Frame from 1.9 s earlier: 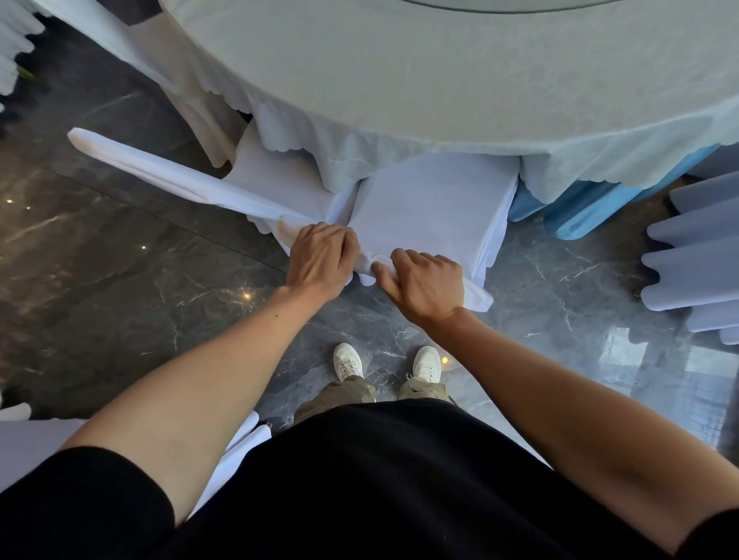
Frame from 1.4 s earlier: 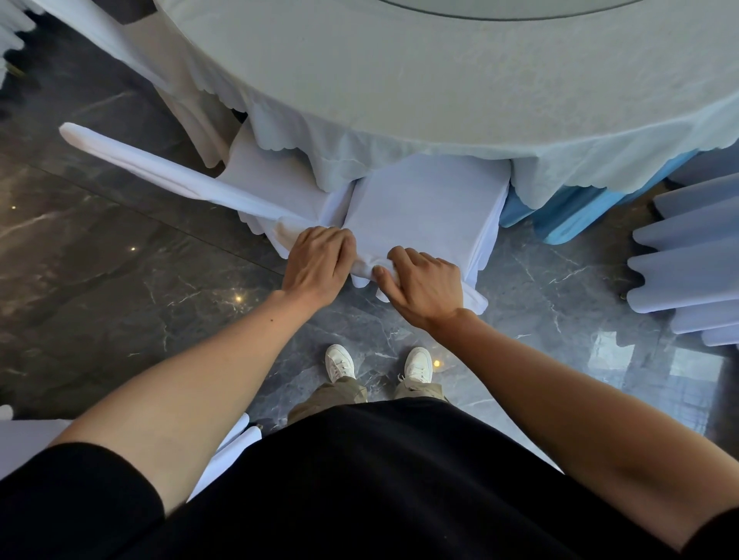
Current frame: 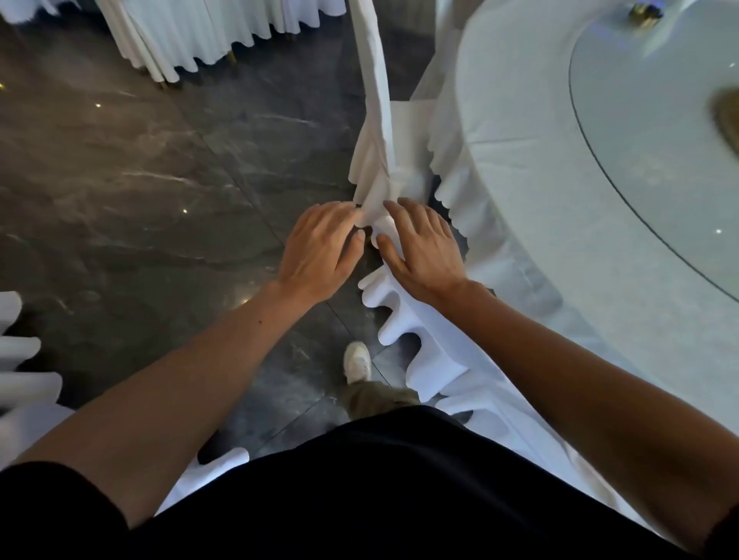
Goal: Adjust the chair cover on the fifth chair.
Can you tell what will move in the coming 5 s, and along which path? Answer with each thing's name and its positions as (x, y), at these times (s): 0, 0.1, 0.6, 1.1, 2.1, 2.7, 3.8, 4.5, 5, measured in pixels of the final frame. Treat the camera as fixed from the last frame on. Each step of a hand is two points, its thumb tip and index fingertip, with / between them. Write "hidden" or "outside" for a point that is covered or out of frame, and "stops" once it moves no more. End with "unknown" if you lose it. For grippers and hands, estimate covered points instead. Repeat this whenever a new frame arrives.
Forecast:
white-covered banquet chair: (393, 150) (393, 150) (393, 150) (393, 150) (404, 158) (391, 144) (370, 127) (384, 128) (405, 126)
left hand: (354, 229)/(357, 212) (345, 201)/(348, 185) (326, 61)/(330, 56) outside outside outside outside outside outside
right hand: (383, 234)/(392, 207) (369, 204)/(378, 180) (351, 66)/(365, 56) outside outside/(370, 9) outside outside outside outside

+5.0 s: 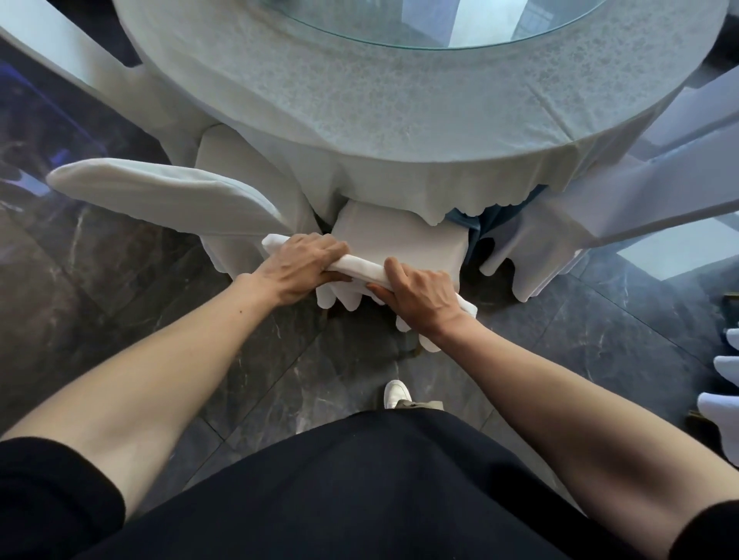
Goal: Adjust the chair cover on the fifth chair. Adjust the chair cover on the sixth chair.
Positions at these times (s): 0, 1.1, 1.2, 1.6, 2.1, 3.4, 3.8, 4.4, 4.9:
white-covered banquet chair: (231, 202) (231, 202) (231, 202) (231, 202) (231, 202) (237, 209) (259, 206) (258, 215) (261, 217)
left hand: (349, 274)/(343, 257) (303, 288)/(299, 241) (284, 291)/(278, 246) (182, 265)/(167, 230) (136, 197)/(123, 153) (92, 181)/(93, 170) (119, 162)/(124, 152) (122, 174)/(127, 165) (119, 178)/(124, 166)
right hand: (371, 279)/(395, 270) (327, 285)/(343, 258) (304, 280)/(320, 250) (207, 259)/(221, 221) (157, 187)/(174, 150) (127, 193)/(149, 200) (162, 189)/(173, 186) (154, 194)/(177, 197) (155, 197)/(177, 196)

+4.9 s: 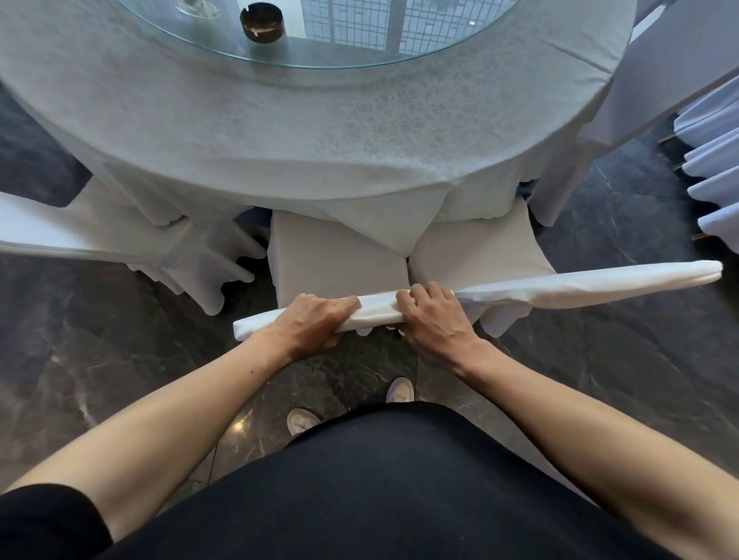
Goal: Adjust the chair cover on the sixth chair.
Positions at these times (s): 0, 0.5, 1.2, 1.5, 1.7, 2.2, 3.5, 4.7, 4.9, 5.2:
white-covered banquet chair: (139, 237) (139, 237) (139, 237) (139, 237) (139, 237) (139, 237) (112, 225) (180, 274) (185, 280) (189, 283)
left hand: (341, 324)/(349, 307) (334, 333)/(347, 309) (193, 326)/(194, 289) (21, 350)/(18, 315) outside outside outside outside/(15, 297) outside/(16, 310) outside/(19, 327)
right hand: (401, 318)/(409, 304) (402, 320)/(412, 309) (204, 317)/(222, 275) (52, 330)/(73, 285) outside outside outside (85, 306)/(92, 294) (101, 317)/(99, 309) (118, 340)/(106, 327)

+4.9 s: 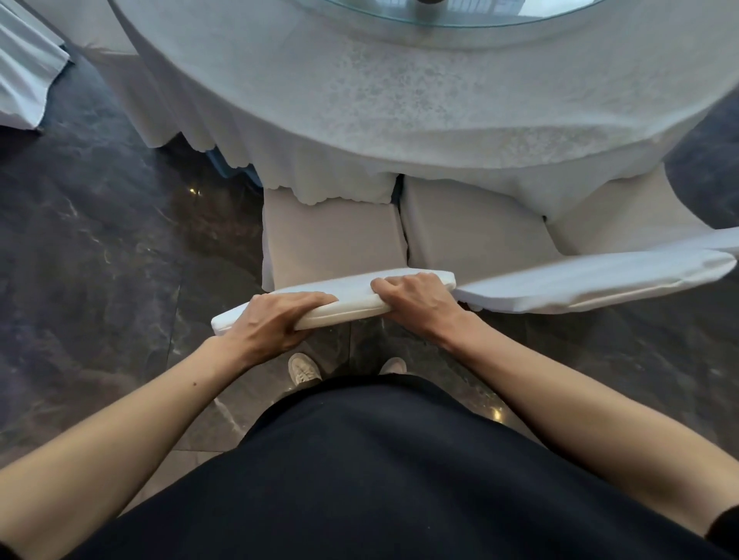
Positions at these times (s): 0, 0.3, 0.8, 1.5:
white-covered banquet chair: (335, 263) (342, 267) (348, 270) (350, 280)
left hand: (313, 324)/(333, 297) (319, 340)/(340, 313) (323, 352)/(342, 324) (334, 360)/(344, 323)
right hand: (391, 299)/(389, 291) (402, 321)/(400, 308) (411, 333)/(405, 322) (395, 338)/(398, 322)

